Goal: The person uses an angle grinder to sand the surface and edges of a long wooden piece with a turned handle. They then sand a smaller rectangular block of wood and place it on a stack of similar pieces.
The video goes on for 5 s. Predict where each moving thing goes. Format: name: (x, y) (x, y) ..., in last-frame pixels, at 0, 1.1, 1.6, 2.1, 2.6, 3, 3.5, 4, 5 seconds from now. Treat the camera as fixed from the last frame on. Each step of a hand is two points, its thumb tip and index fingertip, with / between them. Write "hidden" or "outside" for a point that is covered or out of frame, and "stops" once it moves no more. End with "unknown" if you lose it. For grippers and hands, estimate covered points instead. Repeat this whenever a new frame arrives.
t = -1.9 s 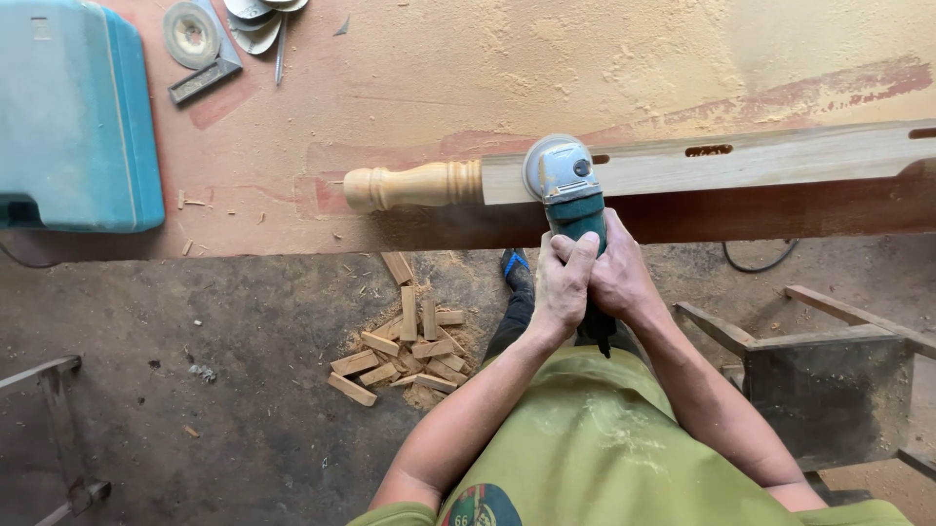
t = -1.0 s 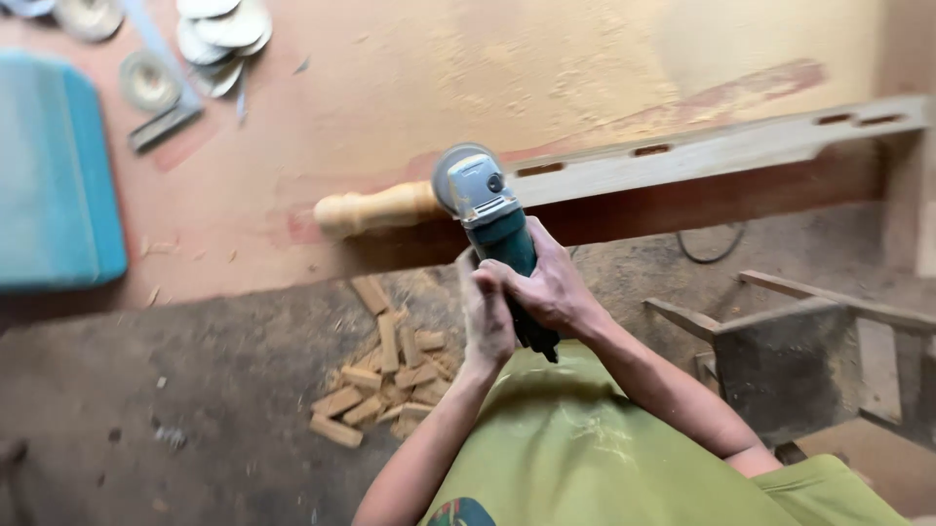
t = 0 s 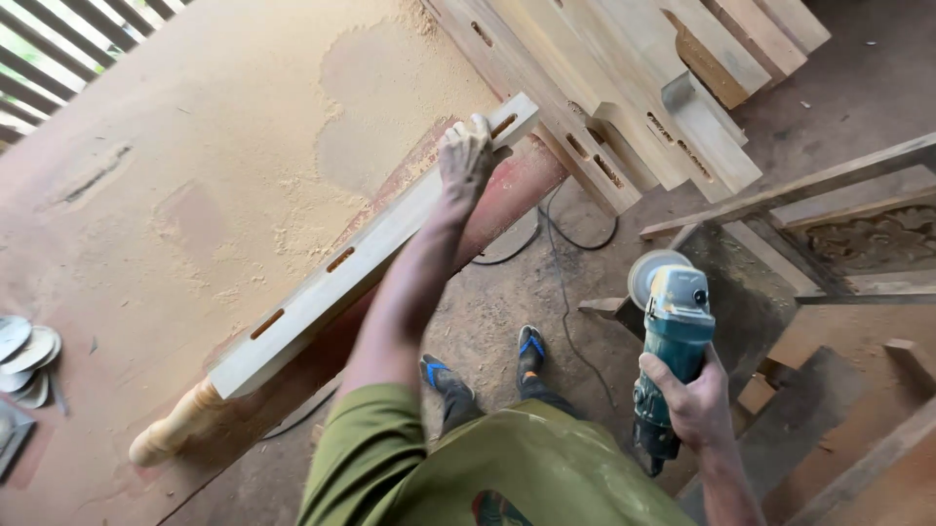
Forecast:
teal and silver angle grinder: (674, 346) (554, 341) (502, 364) (495, 347) (469, 351) (454, 358) (475, 350) (455, 351) (470, 341)
long wooden leg with turned end and slots: (348, 270) (402, 386) (409, 340) (413, 331) (409, 332) (403, 336) (411, 329) stops
left hand: (511, 151)/(474, 130) (443, 370)/(402, 343) (447, 339)/(422, 310) (450, 335)/(421, 304) (430, 337)/(409, 303) (433, 331)/(411, 301) (434, 335)/(410, 301) (440, 330)/(412, 302) (441, 332)/(411, 302)
right hand: (645, 357)/(661, 337) (529, 377)/(542, 343) (486, 396)/(497, 367) (477, 383)/(489, 350) (451, 380)/(466, 349) (435, 389)/(451, 358) (458, 379)/(471, 349) (439, 379)/(452, 348) (455, 375)/(465, 346)

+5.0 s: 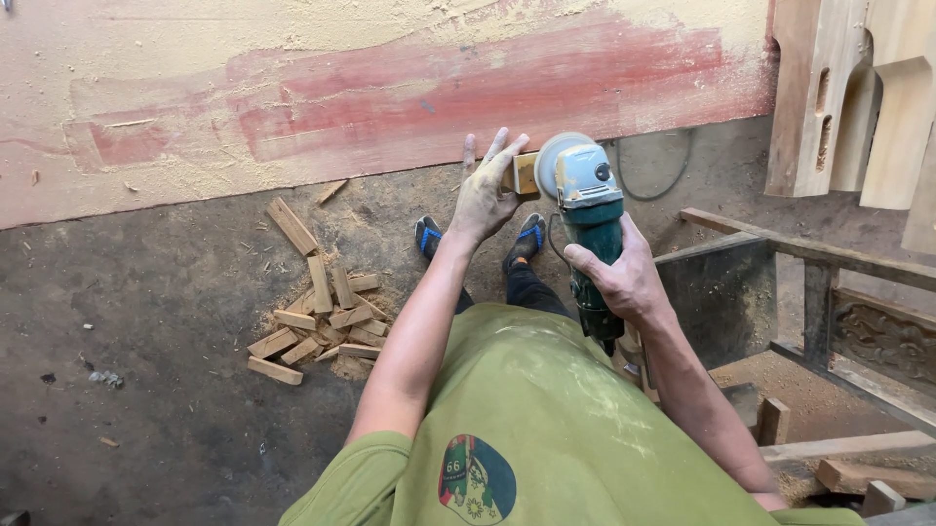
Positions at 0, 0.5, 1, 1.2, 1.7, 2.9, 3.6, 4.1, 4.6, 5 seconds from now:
teal and silver angle grinder: (595, 229) (590, 235) (588, 237) (583, 242) (594, 251) (595, 229) (583, 218) (613, 221) (576, 246) (591, 253)
right hand: (558, 255)/(579, 230) (555, 258)/(575, 230) (554, 257)/(575, 231) (549, 265)/(570, 238) (560, 271)/(583, 248) (559, 251)/(579, 224) (547, 238)/(568, 212) (579, 241)/(599, 214) (542, 266)/(565, 240) (555, 269)/(578, 245)

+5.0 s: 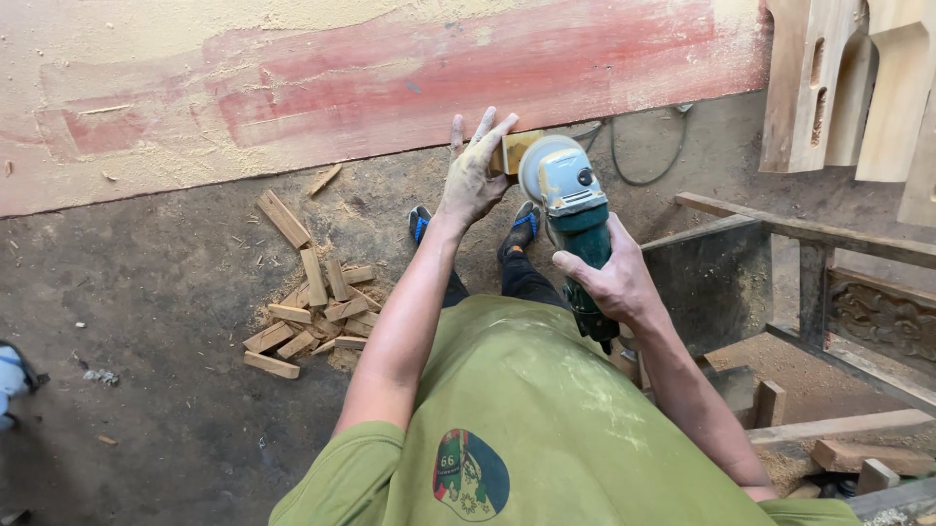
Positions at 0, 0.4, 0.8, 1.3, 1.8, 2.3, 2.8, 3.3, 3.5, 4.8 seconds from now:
teal and silver angle grinder: (582, 234) (613, 233) (626, 241) (619, 239) (583, 217) (560, 207) (581, 211) (561, 198) (565, 199) (590, 207)
long wooden leg with turned end and slots: (510, 153) (512, 164) (522, 182) (516, 161) (505, 155) (493, 159) (505, 157) (494, 160) (496, 158) (506, 156)
left hand: (518, 172)/(517, 119) (525, 178)/(513, 142) (534, 217)/(528, 175) (542, 178)/(509, 143) (530, 173)/(505, 130) stops
right hand: (545, 251)/(568, 226) (579, 252)/(599, 224) (588, 262)/(607, 234) (581, 265)/(602, 238) (549, 239)/(568, 213) (529, 229)/(549, 208) (546, 237)/(566, 212) (529, 223)/(549, 200) (534, 224)/(553, 201) (556, 232)/(577, 207)

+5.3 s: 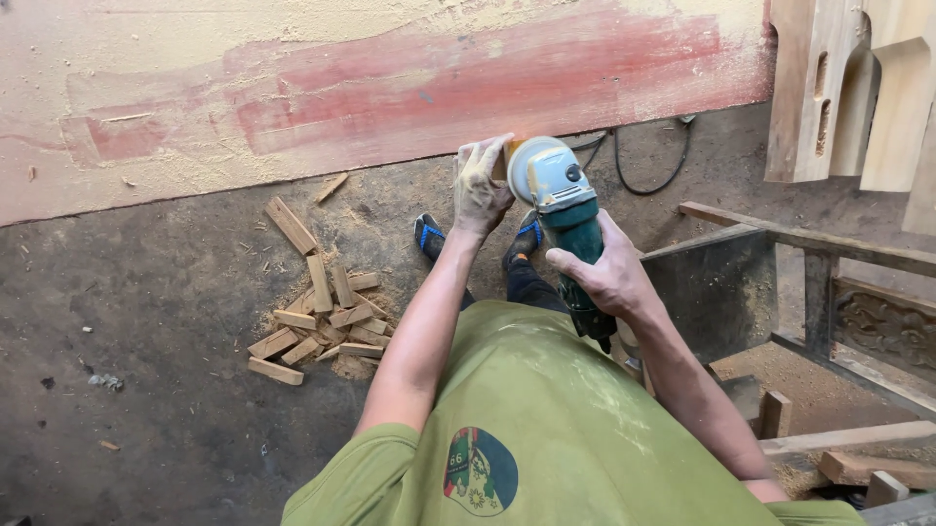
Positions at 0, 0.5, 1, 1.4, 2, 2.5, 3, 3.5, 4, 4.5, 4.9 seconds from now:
teal and silver angle grinder: (573, 229) (594, 234) (592, 231) (605, 227) (567, 213) (579, 214) (623, 226) (677, 242) (677, 253) (683, 256) (666, 254)
long wooden leg with turned end and slots: (506, 155) (517, 158) (518, 159) (519, 160) (498, 164) (506, 160) (529, 163) (536, 144) (512, 168) (511, 164) (504, 195)
left hand: (526, 169)/(511, 136) (530, 177)/(511, 135) (536, 178)/(513, 136) (539, 179)/(512, 136) (530, 168)/(511, 140) (531, 173)/(511, 136) (568, 183)/(508, 128) (561, 135)/(516, 122) (536, 54)/(495, 43) (529, 58)/(495, 43) (521, 103)/(468, 76)
right hand: (542, 251)/(561, 223) (560, 257)/(581, 232) (560, 254)/(579, 227) (568, 254)/(588, 230) (540, 235)/(558, 211) (546, 237)/(568, 212) (588, 248)/(607, 220) (641, 262)/(659, 238) (641, 272)/(658, 252) (657, 270)/(666, 250) (631, 273)/(648, 254)

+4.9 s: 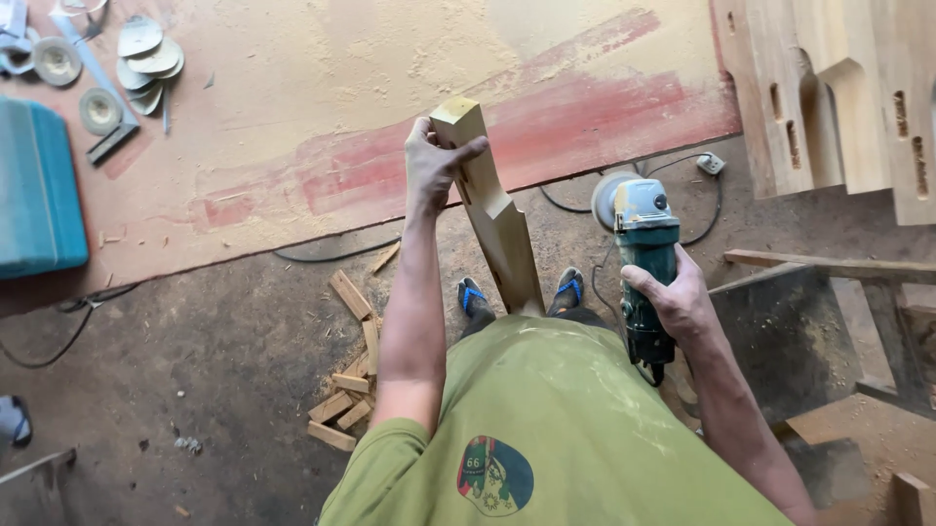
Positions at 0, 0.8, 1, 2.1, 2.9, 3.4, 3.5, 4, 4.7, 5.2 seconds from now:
teal and silver angle grinder: (648, 256) (636, 252) (636, 257) (576, 241) (536, 236) stops
long wooden leg with turned end and slots: (493, 213) (476, 194) (502, 210) (504, 201) (497, 206) stops
left hand: (493, 138)/(457, 127) (494, 156)/(453, 162) (532, 212)/(493, 193) (523, 223)/(502, 187) stops
right hand: (616, 274)/(634, 260) (602, 280)/(620, 260) (601, 283)/(618, 263) (551, 268)/(568, 247) (509, 260)/(526, 239) (513, 256)/(529, 234) (509, 254)/(525, 232) (505, 251)/(522, 230) (505, 245)/(524, 226) (510, 253)/(524, 232)

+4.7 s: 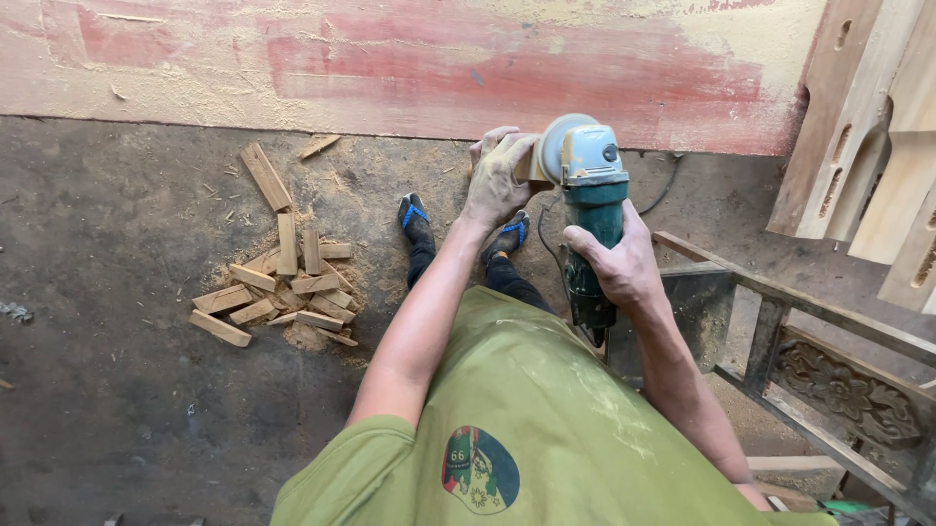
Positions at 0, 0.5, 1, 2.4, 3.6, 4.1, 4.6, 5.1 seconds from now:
teal and silver angle grinder: (595, 213) (595, 222) (606, 230) (600, 235) (601, 237) (590, 232) (592, 225) (596, 223)
right hand: (556, 231)/(578, 211) (559, 242)/(577, 218) (569, 250)/(590, 225) (562, 255)/(581, 229) (564, 260)/(584, 233) (556, 256)/(575, 228) (559, 247)/(578, 221) (558, 244)/(579, 222)

